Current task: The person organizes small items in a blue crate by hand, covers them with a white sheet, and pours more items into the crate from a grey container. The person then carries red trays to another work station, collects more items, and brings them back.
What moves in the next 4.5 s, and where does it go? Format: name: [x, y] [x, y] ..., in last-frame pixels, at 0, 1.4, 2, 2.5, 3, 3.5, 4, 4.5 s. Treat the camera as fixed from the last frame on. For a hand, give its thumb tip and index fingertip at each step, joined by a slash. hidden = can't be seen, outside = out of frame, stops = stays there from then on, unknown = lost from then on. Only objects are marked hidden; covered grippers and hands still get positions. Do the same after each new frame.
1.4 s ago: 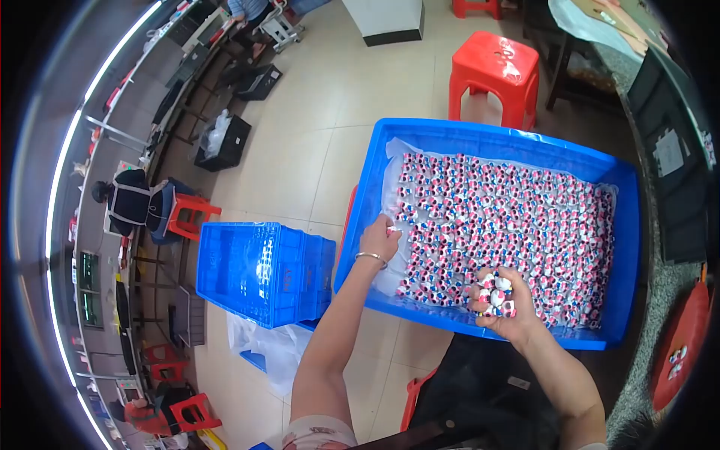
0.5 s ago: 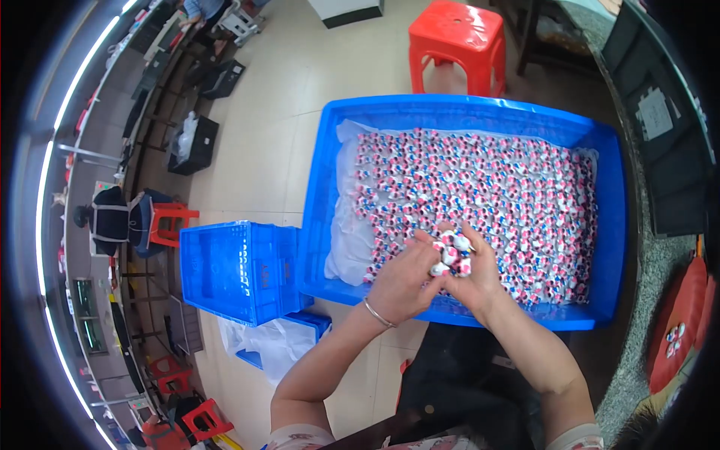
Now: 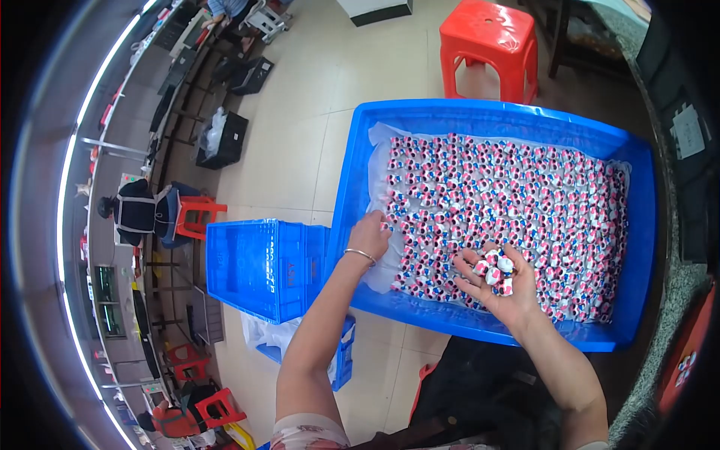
handful of small pink, white and blue figurines: [495, 271] [479, 264] [485, 283] [479, 271] [499, 278] [478, 257] [481, 275] hidden
left hand: [390, 233]/[382, 221] [413, 254]/[412, 236] [385, 263]/[385, 252] [471, 295]/[468, 276] [404, 282]/[406, 268] [407, 262]/[411, 249] [409, 288]/[416, 276] [381, 268]/[384, 255]
right hand: [509, 244]/[489, 246] [491, 243]/[474, 241] [491, 260]/[476, 258] [486, 251]/[467, 252] [506, 260]/[492, 262] [484, 243]/[469, 241] [493, 259]/[477, 265] [453, 257]/[447, 259]

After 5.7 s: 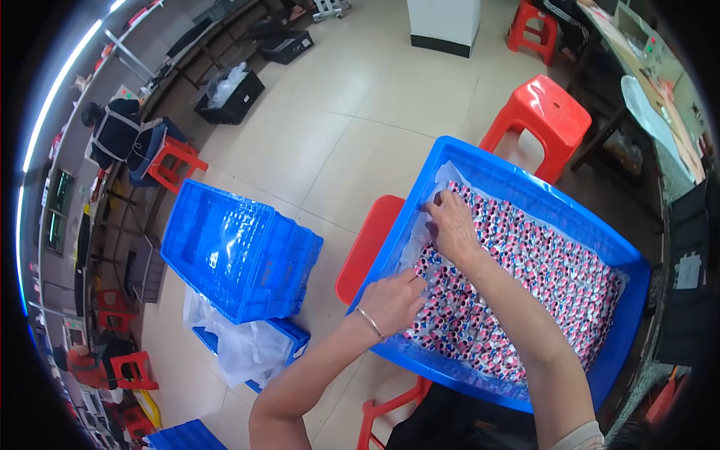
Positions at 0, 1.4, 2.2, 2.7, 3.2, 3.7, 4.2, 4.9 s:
white crate liner sheet: [419, 234] [428, 231] [426, 237] [424, 240] [426, 240] [429, 241] stops
left hand: [419, 301]/[418, 290] [408, 283]/[413, 264] [408, 285]/[413, 266] [403, 291]/[410, 265] [399, 289]/[406, 257] [406, 288]/[410, 263] stops
right hand: [437, 224]/[427, 209] [435, 224]/[431, 218] [424, 218]/[420, 211] [423, 223]/[418, 216] [426, 228]/[420, 222] [426, 229]/[422, 224] [432, 229]/[421, 219] [437, 233]/[427, 228]

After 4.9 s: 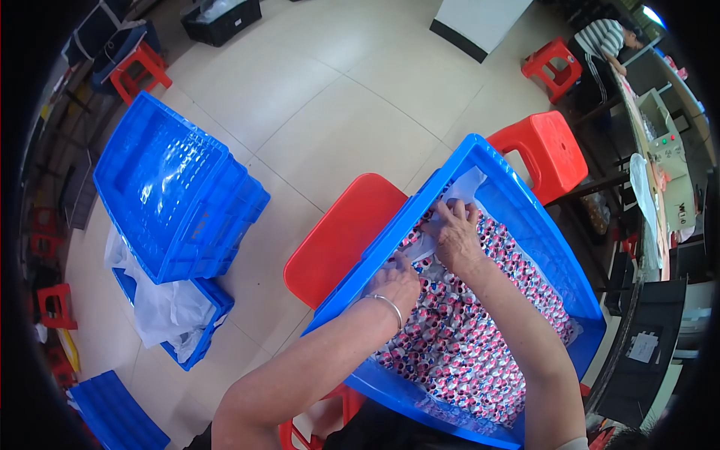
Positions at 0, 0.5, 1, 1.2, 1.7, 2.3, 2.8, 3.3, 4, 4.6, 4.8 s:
large white cover sheet: [169, 310] [169, 310] [169, 310] [169, 310] [169, 310] [169, 310] [159, 301] [158, 299] [157, 301] [111, 316] [107, 297]
white crate liner sheet: [422, 245] [436, 222] [448, 213] [426, 218] [405, 263] stops
left hand: [391, 300]/[401, 268] [398, 287]/[399, 254] [436, 273]/[448, 246] [424, 270]/[428, 243] outside/[440, 434] outside [137, 324]/[133, 327] [126, 327]/[127, 326] [133, 370]/[133, 366] [109, 357]/[101, 342] [132, 356]/[129, 343]
right hand: [438, 237]/[425, 228] [471, 226]/[461, 213] [488, 218]/[497, 198] [463, 244]/[467, 222] [551, 315]/[554, 302] unknown

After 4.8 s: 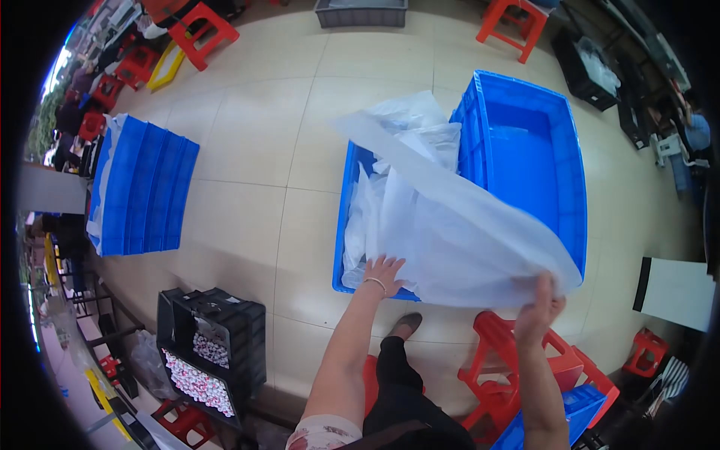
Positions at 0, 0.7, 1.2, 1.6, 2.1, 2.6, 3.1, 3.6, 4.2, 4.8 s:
large white cover sheet: [467, 231] [529, 350] [523, 358] [483, 346] [492, 350] [600, 378] [656, 399] [583, 415] [559, 432] [560, 424]
crumpled white sheet: [369, 219] [369, 219] [369, 219] [395, 213] [517, 333] stops
left hand: [400, 286]/[401, 264] [611, 355]/[623, 351] [513, 342]/[528, 308] [386, 249]/[389, 225] [483, 236]/[475, 236] unknown
right hand: [544, 282]/[539, 271] outside [592, 427]/[589, 422] [585, 418]/[580, 414] [563, 440]/[560, 438] outside unknown

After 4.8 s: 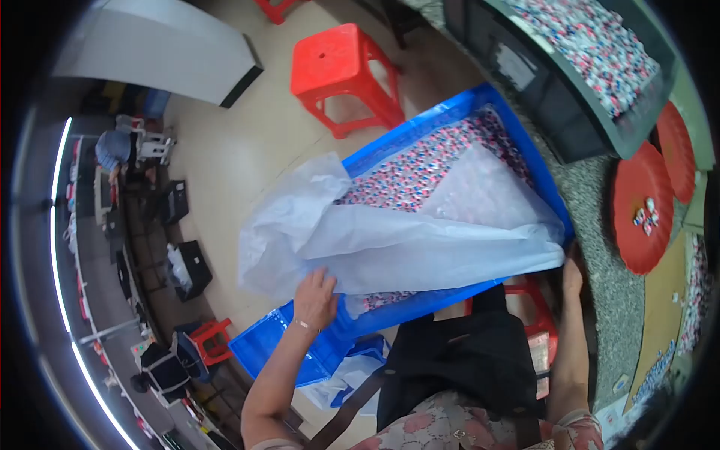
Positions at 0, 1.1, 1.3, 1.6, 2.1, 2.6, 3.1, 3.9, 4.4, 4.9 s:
large white cover sheet: [394, 236] [337, 249] [326, 248] [299, 266] [168, 187] [337, 205] [403, 203] [444, 176] [469, 174] [468, 169]
left hand: [335, 302]/[333, 281] [300, 299]/[294, 284] [300, 293]/[296, 284] [216, 279]/[218, 278] [165, 311]/[159, 301] [288, 325]/[292, 313] [366, 202]/[356, 190] [426, 127]/[427, 120] [467, 72]/[462, 69] [488, 74]/[485, 68]
right hand: [567, 251]/[571, 249] [500, 225]/[498, 225] [463, 188]/[465, 190] [405, 80]/[403, 79] outside [482, 156]/[486, 144] [520, 191]/[521, 162] [535, 208]/[541, 176] [559, 216]/[561, 206] [564, 227]/[576, 214]

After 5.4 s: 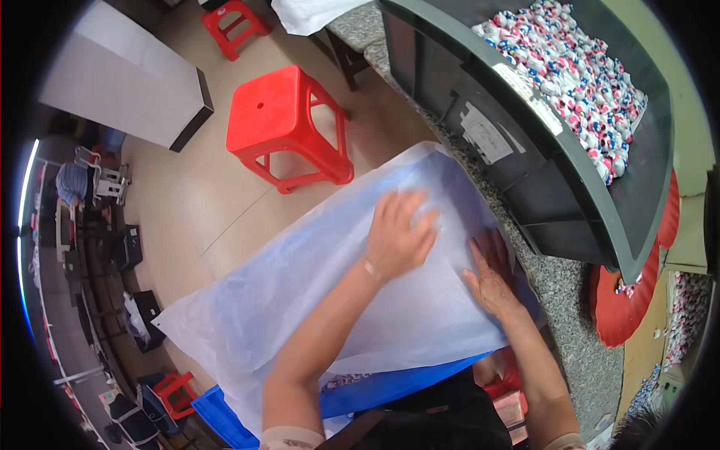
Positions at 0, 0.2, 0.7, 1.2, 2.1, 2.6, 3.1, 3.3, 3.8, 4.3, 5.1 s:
large white cover sheet: [349, 281] [339, 295] [311, 332] [296, 354] [310, 358] [235, 401] [269, 387] [289, 375] [293, 364] [350, 306] [417, 300]
left hand: [432, 233]/[437, 208] [411, 295]/[415, 262] [404, 321]/[398, 287] [332, 430]/[327, 412] [281, 361]/[260, 345] [256, 420]/[234, 413] [263, 409]/[258, 404] [278, 395]/[273, 389] [302, 408]/[293, 400] [290, 320]/[278, 301] [388, 384]/[386, 357]
right hand: [468, 275]/[474, 241] [465, 275]/[468, 246] [426, 259]/[421, 237] [430, 262]/[429, 235] [469, 339]/[466, 309] [250, 391]/[227, 387] [231, 347]/[228, 346] [238, 335]/[236, 333] [265, 337]/[251, 333] [436, 228]/[436, 207] [568, 386]/[562, 372]

